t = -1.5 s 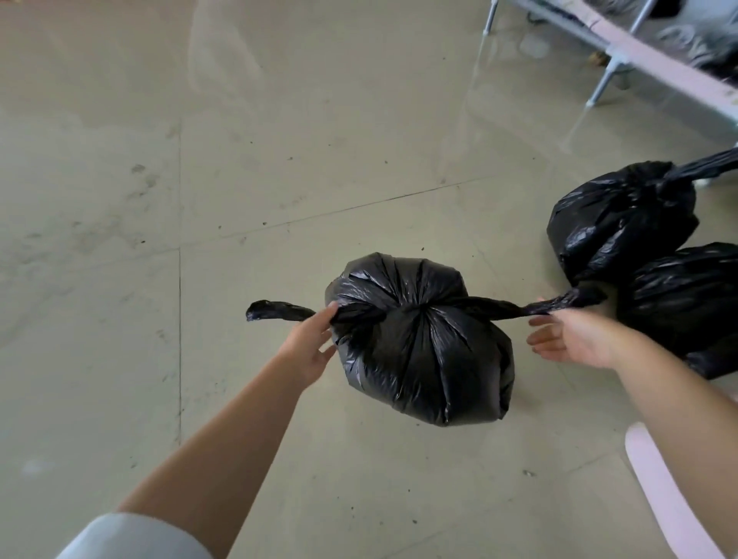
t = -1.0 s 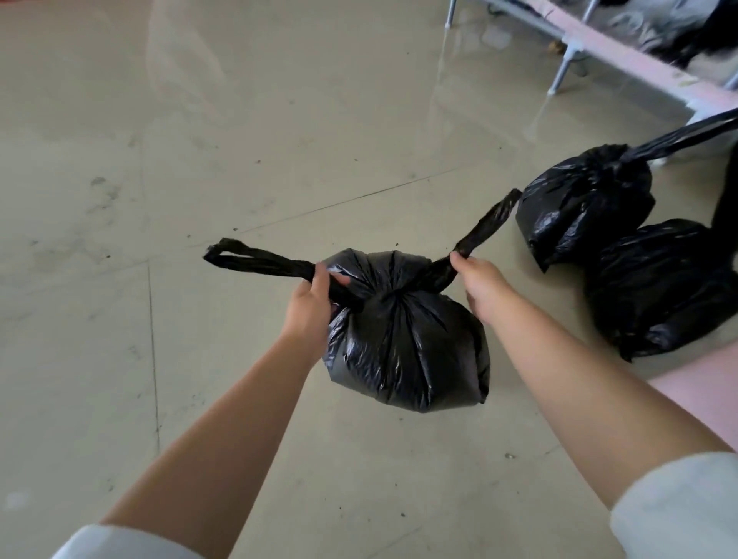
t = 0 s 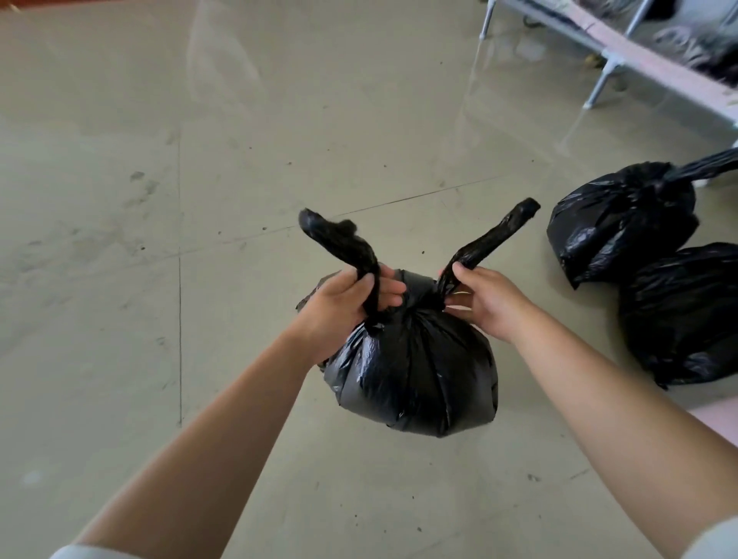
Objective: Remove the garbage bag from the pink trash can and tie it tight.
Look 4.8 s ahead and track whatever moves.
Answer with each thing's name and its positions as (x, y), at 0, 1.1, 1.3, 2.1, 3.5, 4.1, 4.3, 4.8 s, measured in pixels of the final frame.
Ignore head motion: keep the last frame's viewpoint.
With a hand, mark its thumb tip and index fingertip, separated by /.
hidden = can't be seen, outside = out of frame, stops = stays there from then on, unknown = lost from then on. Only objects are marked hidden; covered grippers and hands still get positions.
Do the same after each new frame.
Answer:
black garbage bag: (409, 355) (373, 375) (376, 378) (386, 363) (392, 391) (401, 400) (402, 400) (391, 401)
left hand: (378, 284)/(395, 289) (387, 299)/(375, 329) (375, 300)/(384, 326) (381, 331)/(358, 322) (373, 327)/(387, 317) (390, 336)/(398, 334) (324, 272)/(341, 312) (304, 303)/(304, 333)
right hand: (446, 266)/(440, 278) (426, 319)/(414, 281) (426, 303)/(430, 320) (429, 362)/(452, 380) (416, 360)/(417, 363) (413, 329)/(400, 330) (412, 321)/(412, 327) (429, 368)/(447, 383)

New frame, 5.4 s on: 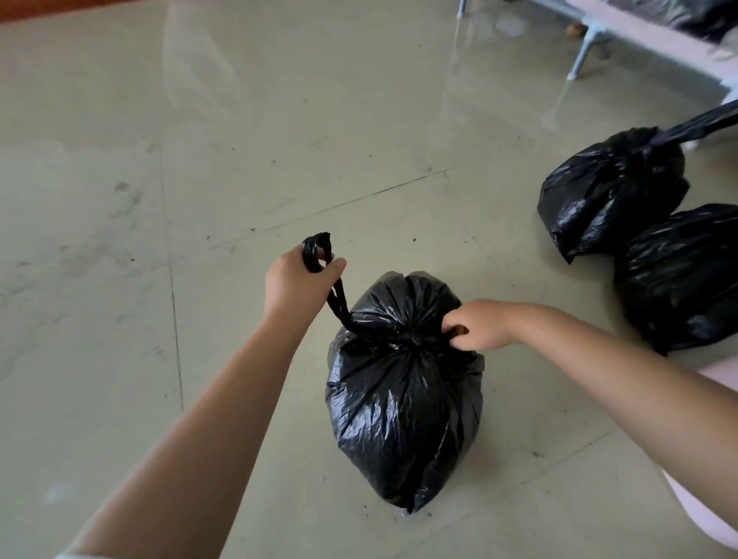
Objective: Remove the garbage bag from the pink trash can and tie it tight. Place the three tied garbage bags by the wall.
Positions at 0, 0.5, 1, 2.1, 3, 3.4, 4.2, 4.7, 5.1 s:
black garbage bag: (405, 390) (430, 362) (552, 241) (565, 229) outside hidden outside outside outside
black garbage bag: (612, 194) (612, 194) (612, 194) (622, 188) outside outside outside outside outside
black garbage bag: (680, 277) (680, 277) (680, 277) (672, 302) (734, 121) outside outside outside outside
left hand: (339, 256)/(335, 264) (481, 180)/(474, 183) (588, 89)/(573, 106) (654, 109)/(647, 113) outside unknown
right hand: (449, 341)/(442, 338) (530, 239)/(530, 256) outside outside outside unknown

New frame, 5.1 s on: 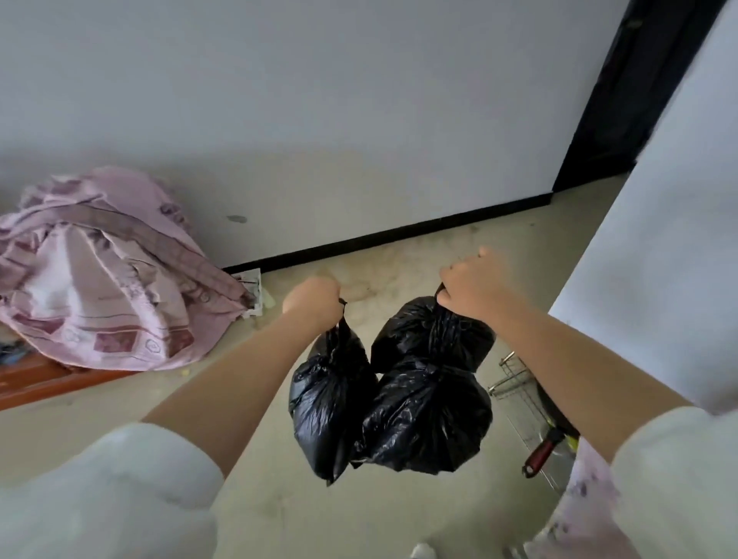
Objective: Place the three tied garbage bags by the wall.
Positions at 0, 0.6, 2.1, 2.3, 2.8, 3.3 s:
black garbage bag: (331, 401) (412, 204) (505, 168) (508, 173) (509, 179) (499, 183)
black garbage bag: (430, 335) (472, 182) (545, 161) (552, 163) (541, 177) (539, 184)
black garbage bag: (424, 420) (462, 216) (531, 170) (534, 172) (522, 177) (518, 184)
left hand: (333, 300)/(329, 304) (416, 163)/(414, 168) (497, 166)/(495, 170) (501, 171)/(500, 175) (503, 176)/(501, 179) (508, 184)/(504, 187)
right hand: (447, 280)/(459, 285) (486, 158)/(492, 160) (557, 160)/(558, 158) (552, 169)/(553, 166) (532, 177)/(535, 172) (545, 174)/(545, 178)

